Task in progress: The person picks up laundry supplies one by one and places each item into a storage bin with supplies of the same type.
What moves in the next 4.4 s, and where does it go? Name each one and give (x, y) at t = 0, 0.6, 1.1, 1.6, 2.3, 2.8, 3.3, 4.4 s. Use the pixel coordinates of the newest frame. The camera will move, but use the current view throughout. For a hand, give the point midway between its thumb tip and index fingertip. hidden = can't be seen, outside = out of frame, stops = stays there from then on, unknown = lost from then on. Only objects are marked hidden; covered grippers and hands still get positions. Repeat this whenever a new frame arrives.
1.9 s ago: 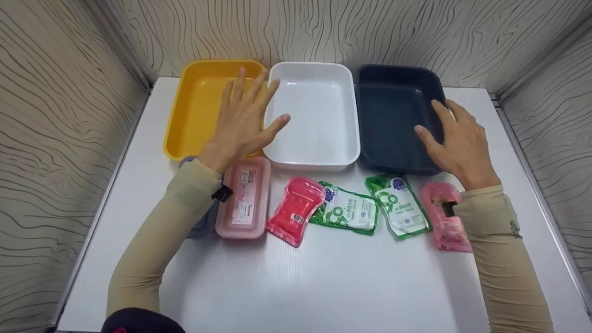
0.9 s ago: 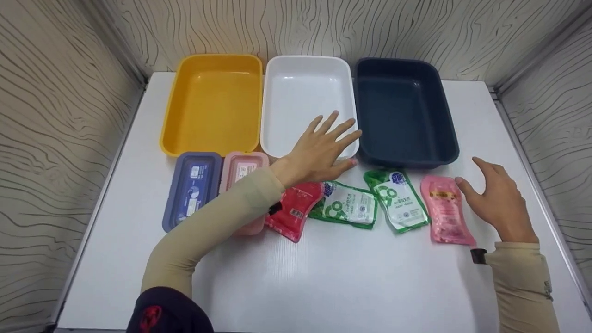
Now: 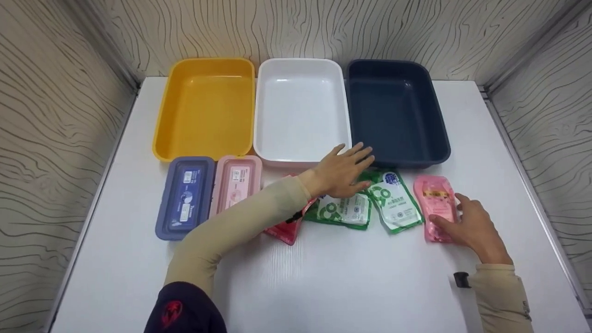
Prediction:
light pink detergent pouch: (438, 207) (439, 208) (445, 206) (464, 196) (473, 169) (464, 156) (454, 141) (432, 129)
right hand: (451, 214) (457, 215) (463, 212) (486, 202) (496, 178) (486, 163) (477, 149) (453, 137)

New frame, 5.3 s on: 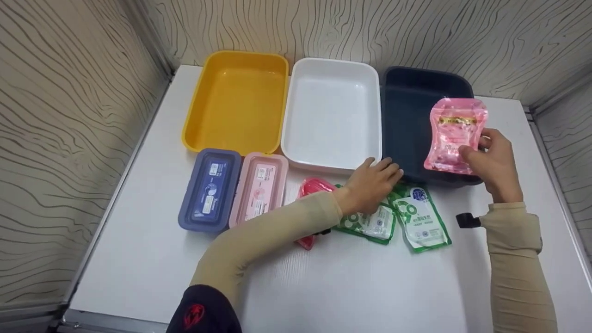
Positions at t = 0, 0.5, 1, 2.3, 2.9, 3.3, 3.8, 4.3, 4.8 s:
light pink detergent pouch: (455, 136) (446, 130) (436, 131) (415, 139) (411, 141) (408, 142) stops
right hand: (475, 145) (464, 141) (455, 140) (433, 148) (426, 150) (424, 152) (424, 154) (425, 156) (424, 160)

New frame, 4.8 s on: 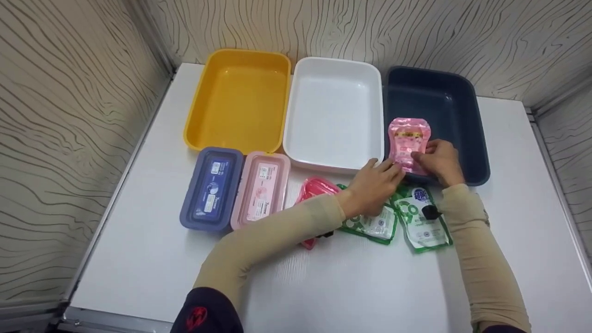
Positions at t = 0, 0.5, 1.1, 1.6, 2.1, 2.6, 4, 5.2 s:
bright red-pink detergent pouch: (313, 212) (313, 212) (313, 212) (313, 212) (313, 212) (312, 208) (331, 206) (383, 190)
left hand: (401, 194) (401, 195) (403, 197) (387, 189) (348, 190) (326, 208) (338, 206) (382, 191)
right hand: (426, 160) (427, 160) (437, 157) (451, 169) (462, 187) stops

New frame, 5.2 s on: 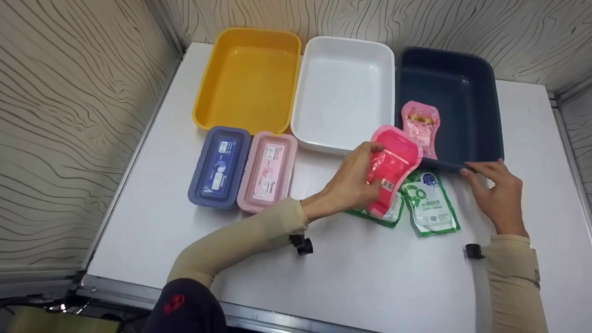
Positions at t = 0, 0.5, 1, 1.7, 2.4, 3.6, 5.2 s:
bright red-pink detergent pouch: (389, 170) (413, 158) (428, 142) (438, 125) (448, 120) (453, 127) (453, 138)
left hand: (389, 173) (412, 162) (423, 148) (435, 134) (448, 130) (455, 137) (456, 165)

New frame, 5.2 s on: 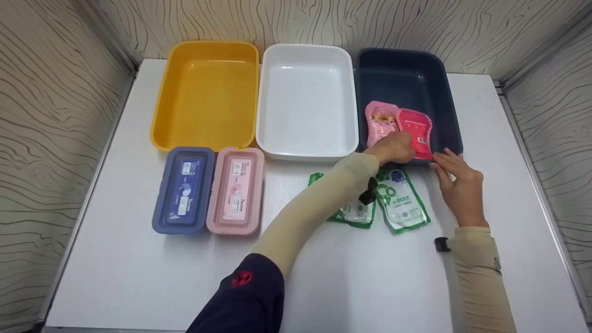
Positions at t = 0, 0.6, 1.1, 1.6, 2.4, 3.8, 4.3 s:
left hand: (419, 159) (413, 150) (391, 145) (336, 146) (297, 163) (306, 175) (304, 170)
right hand: (440, 167) (439, 168) (438, 168) (438, 173) (412, 202) (415, 201) (415, 192)

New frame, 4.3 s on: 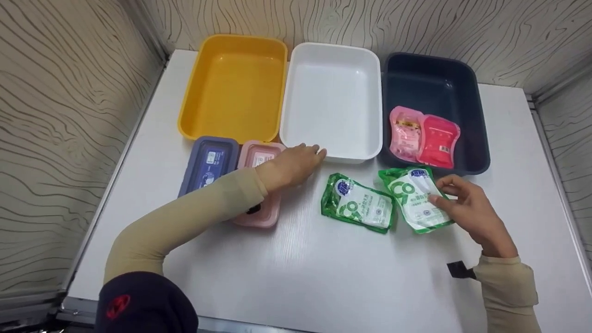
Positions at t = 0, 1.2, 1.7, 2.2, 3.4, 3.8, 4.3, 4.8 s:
green and white detergent pouch: (418, 199) (379, 134) (367, 120) (356, 114) (310, 114) stops
left hand: (325, 169) (321, 169) (322, 168) (324, 157) stops
right hand: (437, 201) (396, 143) (382, 127) (373, 120) (327, 119) (325, 123) (327, 128) (328, 130)

